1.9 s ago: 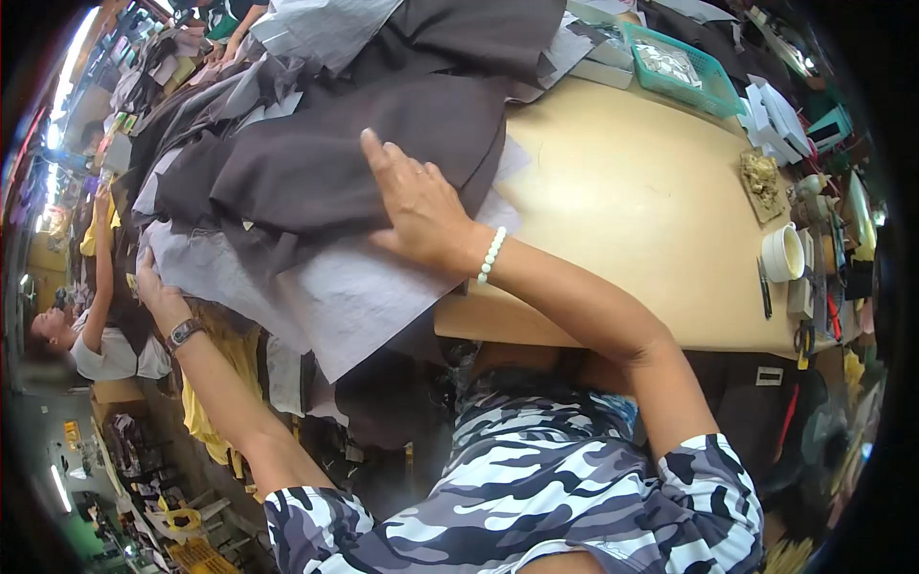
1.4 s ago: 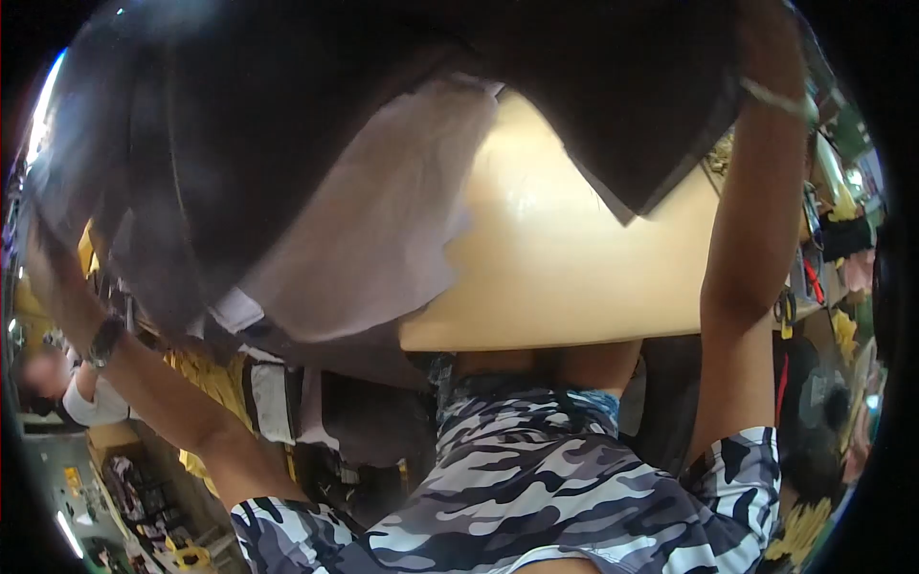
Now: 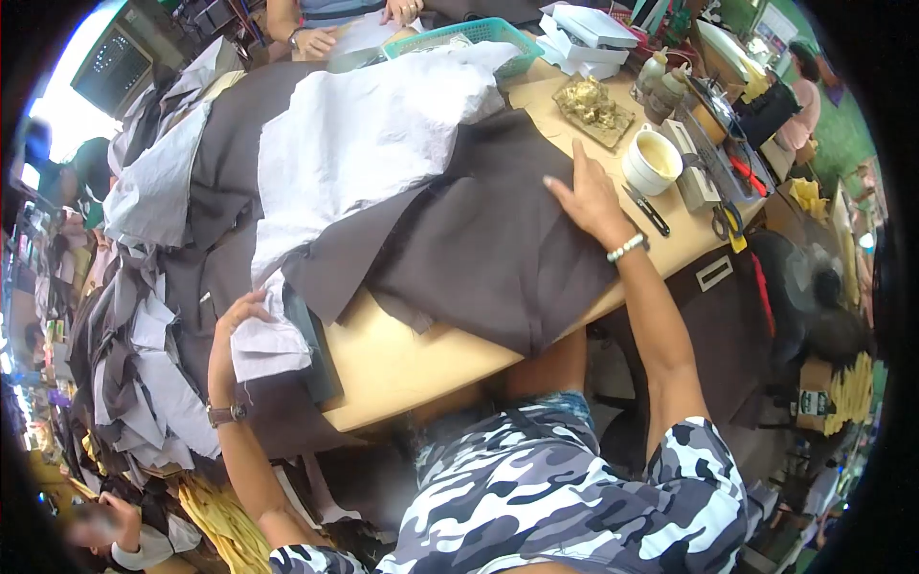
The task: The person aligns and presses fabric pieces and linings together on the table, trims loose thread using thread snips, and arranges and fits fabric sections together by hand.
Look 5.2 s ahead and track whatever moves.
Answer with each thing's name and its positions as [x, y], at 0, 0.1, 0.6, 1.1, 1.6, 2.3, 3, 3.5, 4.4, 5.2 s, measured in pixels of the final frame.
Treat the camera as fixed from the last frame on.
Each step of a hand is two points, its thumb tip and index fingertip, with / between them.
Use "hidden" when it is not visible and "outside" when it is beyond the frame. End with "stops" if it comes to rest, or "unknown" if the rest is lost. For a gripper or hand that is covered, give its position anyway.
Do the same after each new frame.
dark fabric piece with light gray lining: [424, 208] [424, 204] [412, 198] [414, 214] [425, 232] [415, 237] [407, 183] [414, 181] [357, 139] [378, 160]
left hand: [259, 323]/[266, 324] [260, 329]/[265, 327] [264, 331]/[265, 327] [266, 330]/[265, 327] [262, 323]/[266, 323] [316, 387]/[290, 341] [230, 115]/[214, 89] [554, 227]/[537, 169] [267, 122]/[262, 102] [439, 149]/[484, 161]
right hand: [549, 177]/[574, 134] [549, 196]/[572, 149] [479, 89]/[498, 49] [567, 220]/[539, 171] [518, 105]/[549, 58] [568, 191]/[581, 141] [471, 31]/[475, 5] [512, 66]/[492, 32] [580, 127]/[567, 83] [625, 104]/[610, 41]

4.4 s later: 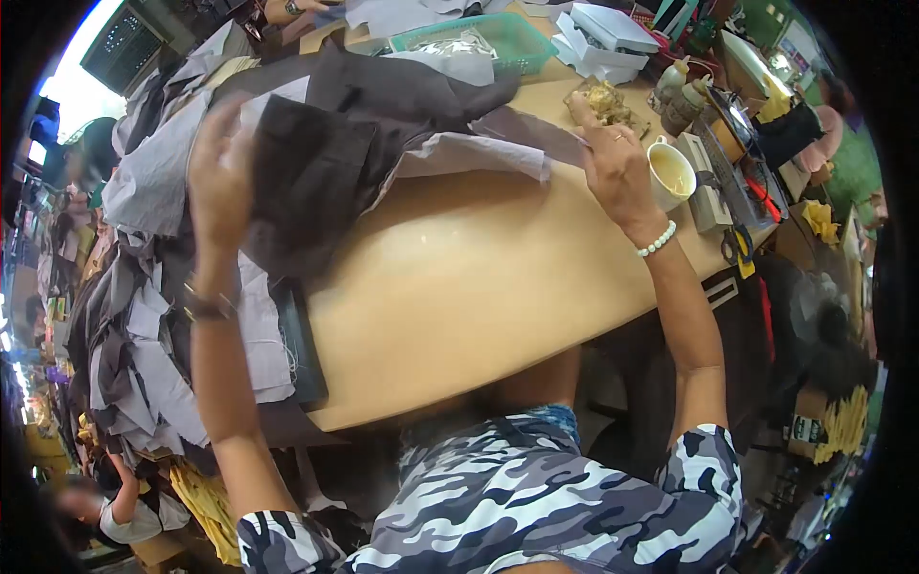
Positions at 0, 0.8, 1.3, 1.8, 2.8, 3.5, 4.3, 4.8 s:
dark fabric piece with light gray lining: [345, 143] [364, 169] [403, 153] [417, 136] [418, 124] [407, 142] [407, 163] [396, 152]
left hand: [253, 123]/[249, 102] [433, 154]/[483, 168] [452, 138]/[468, 143] [562, 118]/[552, 105] [518, 54]/[493, 20] [526, 148]/[516, 131] [513, 189]/[490, 221] [502, 135]/[498, 139]
right hand: [589, 137]/[577, 89] [638, 124]/[625, 51] [532, 332]/[526, 273] [541, 294]/[566, 242] [548, 293]/[588, 228] [532, 251]/[540, 196] [529, 232]/[534, 168] [547, 255]/[554, 198]

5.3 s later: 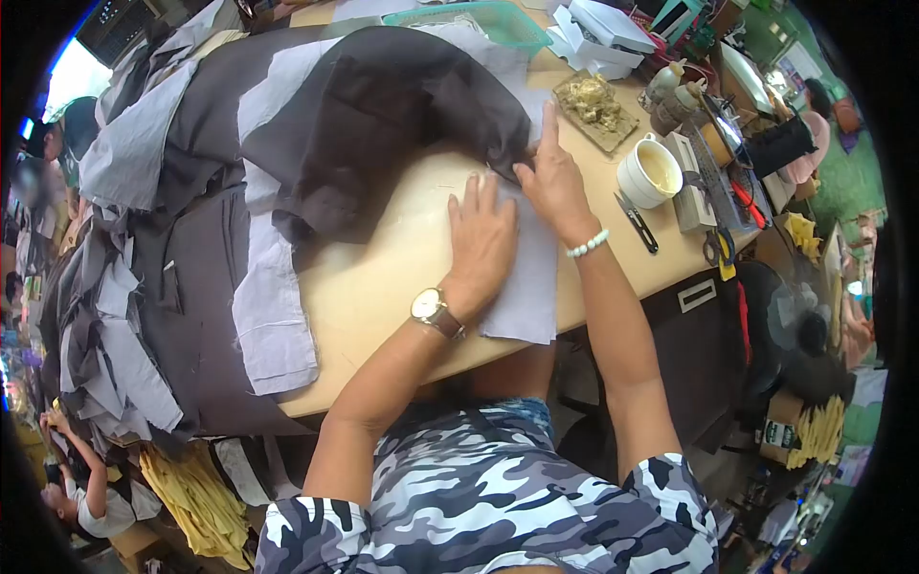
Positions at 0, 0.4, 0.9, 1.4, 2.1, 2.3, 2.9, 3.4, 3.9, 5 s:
dark fabric piece with light gray lining: [373, 122] [370, 121] [382, 122] [380, 115] [380, 125] [369, 139] [369, 124] [516, 71] stops
left hand: [511, 223]/[500, 195] [513, 215]/[512, 193] [514, 224]/[500, 175] [513, 229]/[502, 184] [516, 243]/[510, 195] [518, 252]/[510, 197] [516, 214]/[487, 146] [669, 397]/[700, 340] outside [518, 179]/[518, 166]
right hand: [523, 163]/[557, 104] [482, 105]/[485, 58] [531, 116]/[577, 93] [524, 76]/[542, 47] [546, 85]/[574, 58] [546, 114]/[570, 83] [517, 150]/[540, 87] [533, 279]/[577, 229] [633, 174]/[666, 169] [544, 200]/[578, 147]

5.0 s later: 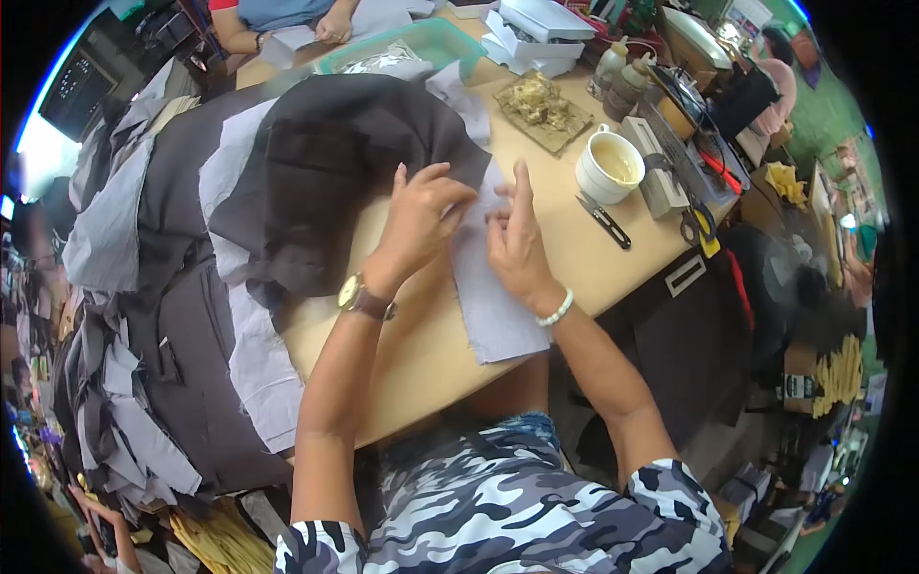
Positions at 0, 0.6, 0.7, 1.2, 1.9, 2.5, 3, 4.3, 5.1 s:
dark fabric piece with light gray lining: [330, 165] [309, 178] [306, 178] [306, 177] [315, 178] [316, 176] [319, 172] [322, 174] [301, 211]
left hand: [466, 208]/[465, 194] [454, 242]/[427, 169] [454, 245]/[427, 168] unknown
right hand: [498, 223]/[521, 161] [478, 214]/[445, 192] [476, 214]/[441, 200] [466, 212]/[434, 203] [485, 232]/[451, 233] [477, 236]/[450, 239] [478, 258]/[451, 246] [652, 198]/[639, 181] [490, 298]/[456, 293]

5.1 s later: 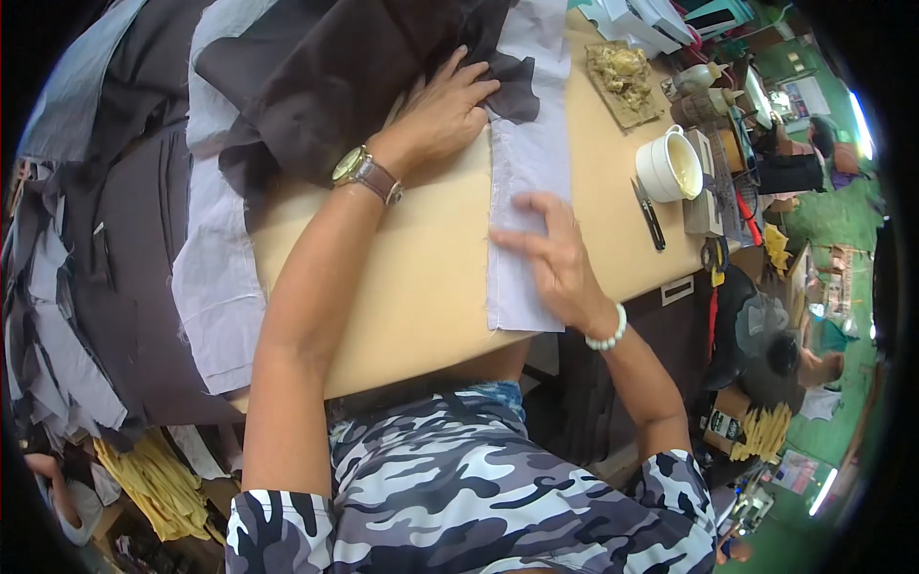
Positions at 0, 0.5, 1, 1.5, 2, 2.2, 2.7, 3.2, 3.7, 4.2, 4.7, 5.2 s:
dark fabric piece with light gray lining: [345, 72] [346, 81] [343, 88] [350, 66] [387, 25] [415, 24] [365, 42] [365, 24] [361, 40] [370, 37] [380, 33] [397, 21]
left hand: [472, 112]/[490, 84] [472, 111]/[492, 83] [476, 110]/[491, 82] [480, 98]/[493, 70] [512, 59]/[525, 29] [374, 117]/[373, 70] [318, 302]/[304, 256] [268, 225]/[321, 200] [250, 140]/[209, 97] [352, 133]/[359, 120] [375, 99]/[369, 88] [385, 92]/[371, 83]
right hand: [537, 254]/[502, 236] [536, 234]/[505, 212] [533, 279]/[506, 257] [620, 287]/[614, 255] [630, 243]/[652, 211] [617, 243]/[645, 205] [341, 252]/[405, 154] [360, 240]/[424, 141] [401, 288]/[459, 215] [397, 293]/[445, 221] [404, 301]/[447, 223] [663, 183]/[688, 173]

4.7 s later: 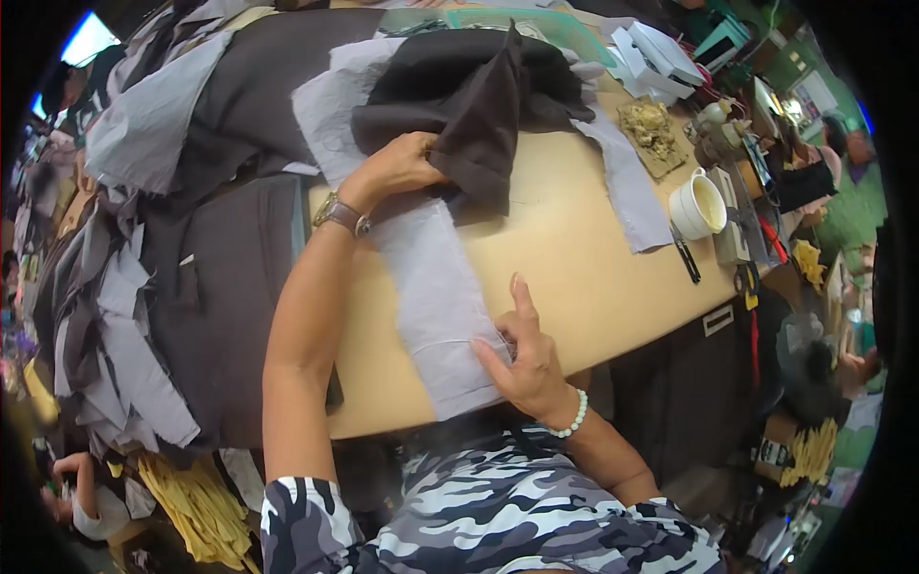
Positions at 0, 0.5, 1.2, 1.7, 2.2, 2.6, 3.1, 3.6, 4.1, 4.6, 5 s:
dark fabric piece with light gray lining: [459, 115] [466, 100] [464, 104] [462, 114] [454, 127] [442, 131] [436, 136] [439, 137] stops
left hand: [456, 170]/[446, 159] [462, 163]/[448, 155] [476, 158]/[469, 160] [442, 178]/[428, 168] [453, 218]/[461, 201] [436, 278]/[454, 198] [433, 280]/[450, 201] stops
right hand: [491, 338]/[527, 272] [692, 223]/[713, 210] [692, 230]/[676, 205] [458, 319]/[432, 276] [461, 345]/[453, 293] [497, 266]/[460, 225] [489, 248]/[449, 232] [490, 245]/[455, 229] [487, 243]/[451, 231] [491, 245]/[457, 237] [497, 269]/[472, 264]

